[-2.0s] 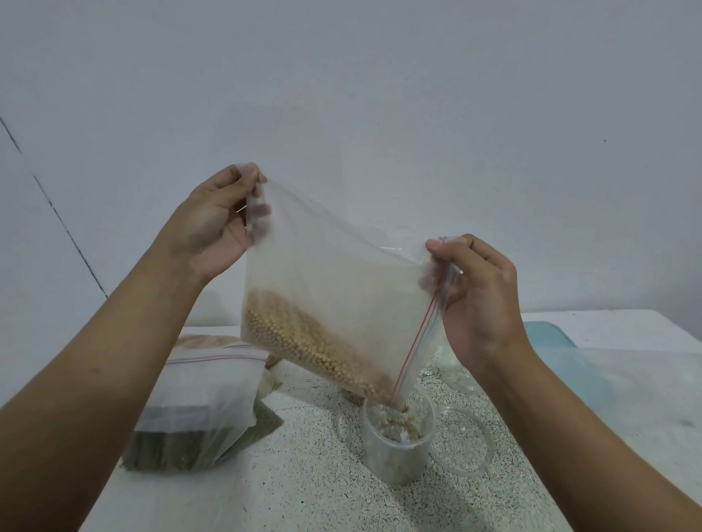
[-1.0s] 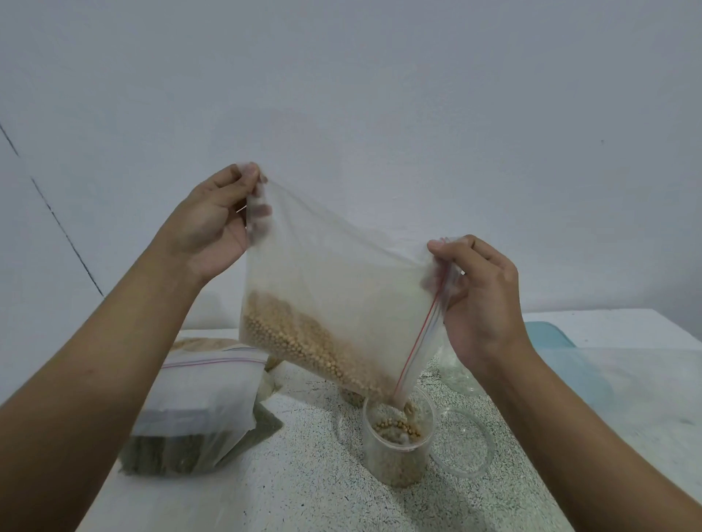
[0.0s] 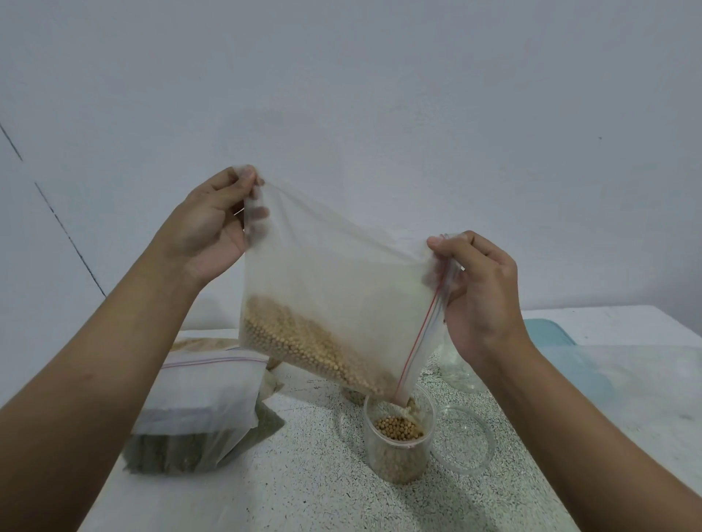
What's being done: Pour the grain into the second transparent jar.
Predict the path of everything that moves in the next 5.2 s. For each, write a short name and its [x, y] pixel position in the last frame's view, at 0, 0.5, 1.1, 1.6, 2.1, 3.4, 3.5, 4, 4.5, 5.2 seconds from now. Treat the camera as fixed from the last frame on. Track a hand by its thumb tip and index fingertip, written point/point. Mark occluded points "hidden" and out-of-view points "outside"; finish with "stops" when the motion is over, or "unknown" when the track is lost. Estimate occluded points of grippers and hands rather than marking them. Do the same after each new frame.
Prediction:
clear zip bag for yellow grain: [335, 297] [334, 295] [336, 296] [333, 296] [334, 296] [324, 284] [325, 284] [332, 291] [329, 294] [319, 286]
left hand: [256, 175]/[260, 181] [255, 175]/[259, 181] [257, 176]/[261, 182] [259, 173]/[262, 179] [255, 172]/[258, 180] [245, 157]/[248, 165] [246, 157]/[250, 164] [253, 164]/[256, 172] [246, 168]/[248, 174] [235, 157]/[236, 162]
right hand: [426, 246]/[451, 260] [425, 242]/[448, 254] [430, 243]/[453, 255] [430, 243]/[454, 255] [429, 243]/[453, 254] [420, 236]/[441, 245] [421, 236]/[446, 247] [428, 240]/[451, 246] [427, 243]/[445, 249] [415, 238]/[433, 242]

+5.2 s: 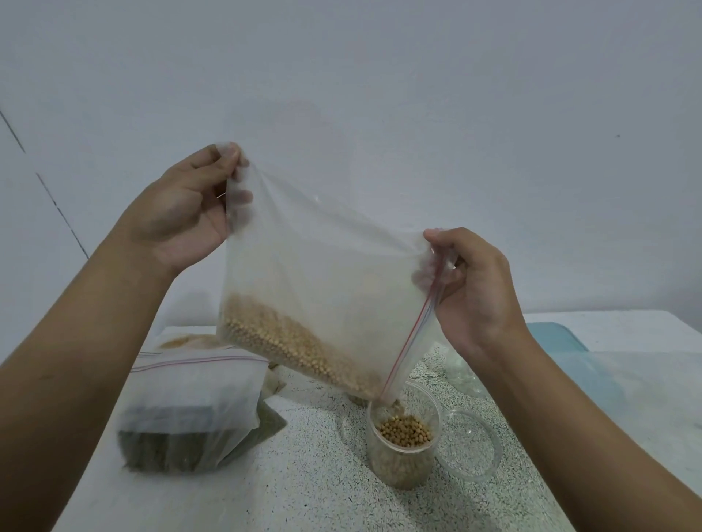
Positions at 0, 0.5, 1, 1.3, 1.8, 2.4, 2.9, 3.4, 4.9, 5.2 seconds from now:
clear zip bag for yellow grain: [322, 285] [333, 284] [340, 293] [337, 292] [324, 288] [330, 277] [339, 284] [328, 286] [340, 282] [346, 286]
left hand: [241, 154]/[242, 159] [251, 155]/[253, 160] [259, 165]/[262, 174] [251, 163]/[254, 171] [241, 155]/[245, 163] [252, 146]/[256, 154] [264, 154]/[268, 164] [249, 150]/[253, 158] [265, 152]/[271, 162] [271, 153]/[278, 164]
right hand: [420, 238]/[439, 243] [433, 234]/[451, 238] [441, 242]/[460, 250] [439, 243]/[465, 256] [426, 241]/[451, 254] [432, 233]/[443, 236] [443, 239]/[467, 252] [433, 242]/[464, 261] [449, 236]/[467, 244] [455, 240]/[480, 251]

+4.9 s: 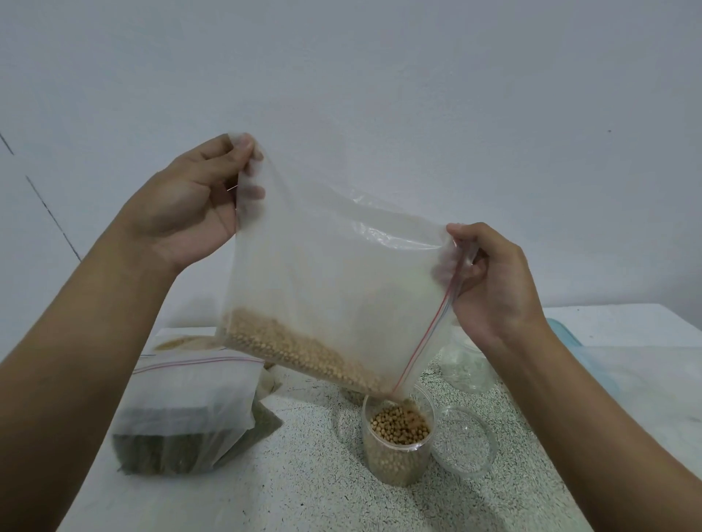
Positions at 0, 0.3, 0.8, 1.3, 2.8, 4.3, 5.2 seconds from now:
clear zip bag for yellow grain: [335, 280] [341, 283] [331, 289] [321, 280] [329, 286] [344, 289] [338, 297]
left hand: [255, 147]/[262, 157] [262, 148]/[268, 159] [250, 152]/[258, 162] [244, 139]/[249, 144] [260, 141]/[267, 168] [299, 133]/[293, 165] [335, 140]/[325, 168]
right hand: [445, 231]/[464, 238] [452, 234]/[477, 245] [447, 242]/[479, 257] [435, 235]/[463, 254] [448, 246]/[456, 252] [468, 231]/[478, 261] [465, 268]/[479, 286]

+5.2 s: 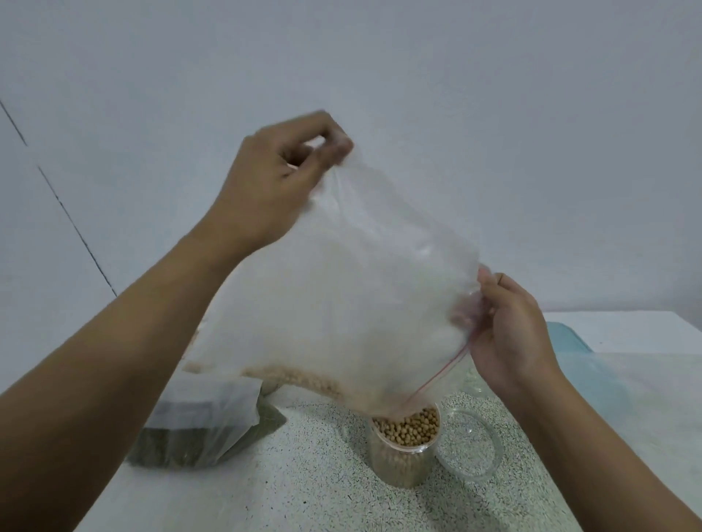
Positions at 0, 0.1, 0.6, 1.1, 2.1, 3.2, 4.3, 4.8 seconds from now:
clear zip bag for yellow grain: [346, 296] [347, 292] [350, 298] [332, 283] [461, 419] [622, 370] [701, 376] [636, 444]
left hand: [347, 139]/[337, 167] [353, 129]/[342, 158] [362, 121]/[350, 152] [326, 101]/[315, 135] [335, 314]/[346, 315] [502, 265]/[515, 263] [637, 354]/[594, 376] [617, 458]/[594, 458]
right hand: [473, 271]/[487, 288] [474, 271]/[488, 287] [483, 261]/[499, 283] [483, 248]/[493, 275] [437, 291]/[431, 295] [667, 276]/[659, 274] [690, 307]/[680, 317] [647, 361]/[646, 369]

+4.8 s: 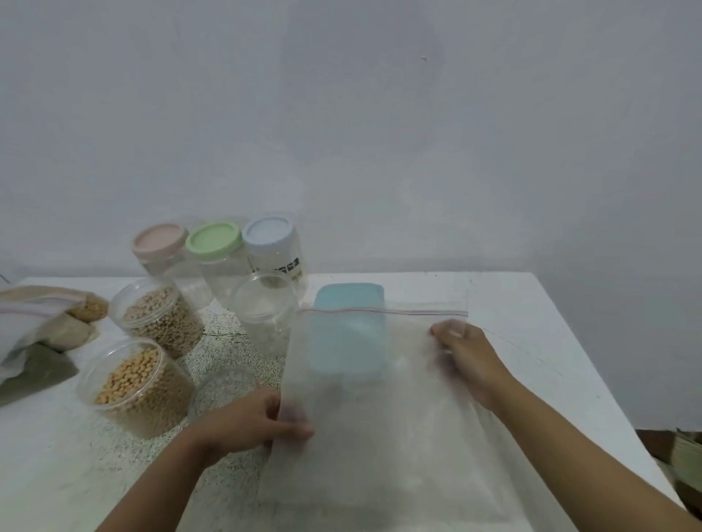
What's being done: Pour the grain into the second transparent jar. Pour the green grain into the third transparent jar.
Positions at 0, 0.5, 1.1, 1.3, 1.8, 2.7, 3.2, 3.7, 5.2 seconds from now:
clear zip bag for yellow grain: [384, 411] [388, 428] [408, 442] [409, 444] [405, 435] [402, 424] [397, 413] stops
rectangular container with blue lid: [348, 329] [348, 329] [355, 327] [357, 323] [377, 240] [363, 357] stops
left hand: [316, 427]/[315, 424] [295, 331]/[314, 352] [334, 319]/[327, 334] [333, 311]/[316, 323] [343, 223]/[332, 234] [354, 315]/[353, 316] [311, 302]/[309, 310] [124, 327]/[123, 333] [98, 381]/[134, 335]
right hand: [434, 328]/[430, 336] [435, 352]/[431, 343] [439, 363]/[443, 365] [434, 357]/[435, 357] [430, 348]/[441, 353] [438, 319]/[434, 316] [392, 290]/[389, 296] [227, 333]/[224, 337] [190, 372]/[206, 377]

